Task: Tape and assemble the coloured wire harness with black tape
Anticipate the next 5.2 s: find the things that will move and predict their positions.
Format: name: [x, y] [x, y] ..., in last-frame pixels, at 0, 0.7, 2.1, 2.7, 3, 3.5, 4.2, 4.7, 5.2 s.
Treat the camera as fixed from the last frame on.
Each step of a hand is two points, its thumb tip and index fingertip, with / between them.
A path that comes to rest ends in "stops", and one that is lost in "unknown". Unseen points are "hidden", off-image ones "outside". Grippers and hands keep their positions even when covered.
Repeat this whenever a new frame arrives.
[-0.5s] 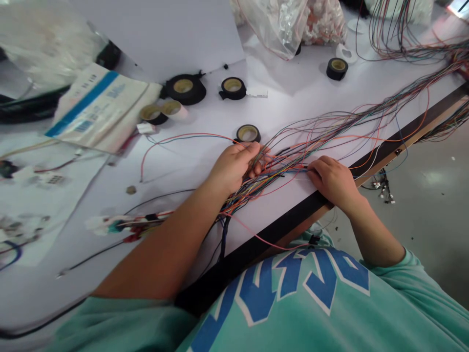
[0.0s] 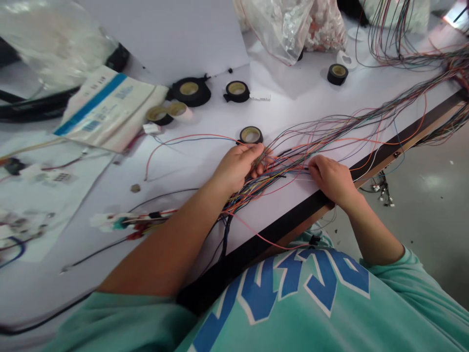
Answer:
left hand: [264, 146]/[271, 155] [266, 148]/[269, 154] [266, 149]/[270, 156] [265, 150]/[268, 157] [266, 149]/[268, 158] [269, 148]/[269, 158] [268, 149]/[272, 159] [270, 149]/[273, 158] [261, 175]/[258, 169]
right hand: [312, 168]/[307, 170] [309, 164]/[303, 165] [309, 169]/[304, 169] [311, 174]/[309, 175] [311, 175]/[309, 176] [305, 170]/[303, 173] [302, 165]/[295, 168] [303, 166]/[298, 168] [310, 166]/[304, 167]

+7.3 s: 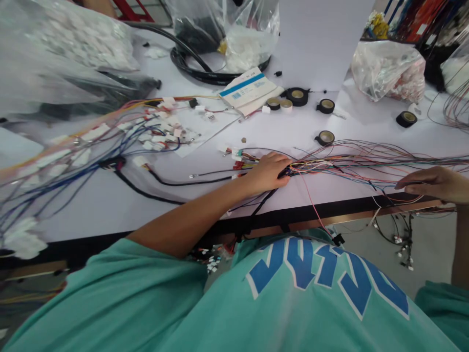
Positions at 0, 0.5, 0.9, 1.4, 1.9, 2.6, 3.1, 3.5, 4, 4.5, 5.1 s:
coloured wire harness: [295, 169] [293, 169] [296, 167] [295, 167] [327, 163] [297, 167] [290, 167] [283, 170] [284, 168] [275, 164] [274, 163]
left hand: [287, 176]/[292, 164] [286, 176]/[293, 160] [321, 204]/[317, 211] [308, 143]/[300, 131] [321, 169]/[325, 159] [307, 158]/[314, 149] [241, 178]/[243, 180] [238, 213]/[241, 207] [218, 162]/[226, 164] [224, 148]/[226, 156] [228, 160]/[228, 157]

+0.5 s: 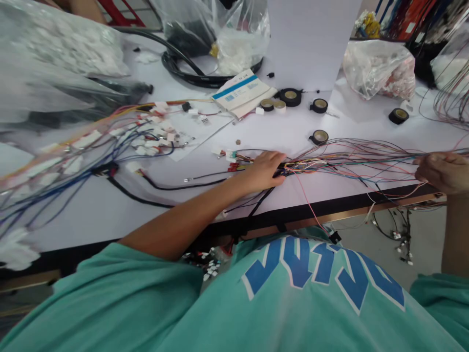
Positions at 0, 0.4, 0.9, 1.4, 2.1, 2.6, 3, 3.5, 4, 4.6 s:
coloured wire harness: [289, 168] [291, 167] [290, 166] [322, 161] [292, 166] [284, 167] [277, 170] [277, 167] [269, 164] [268, 163]
left hand: [281, 176]/[288, 160] [317, 203]/[313, 210] [302, 142]/[294, 130] [316, 168]/[320, 158] [301, 157]/[308, 148] [237, 180]/[239, 181] [234, 214]/[237, 209] [211, 164]/[220, 166] [217, 150]/[220, 158] [221, 162]/[222, 159]

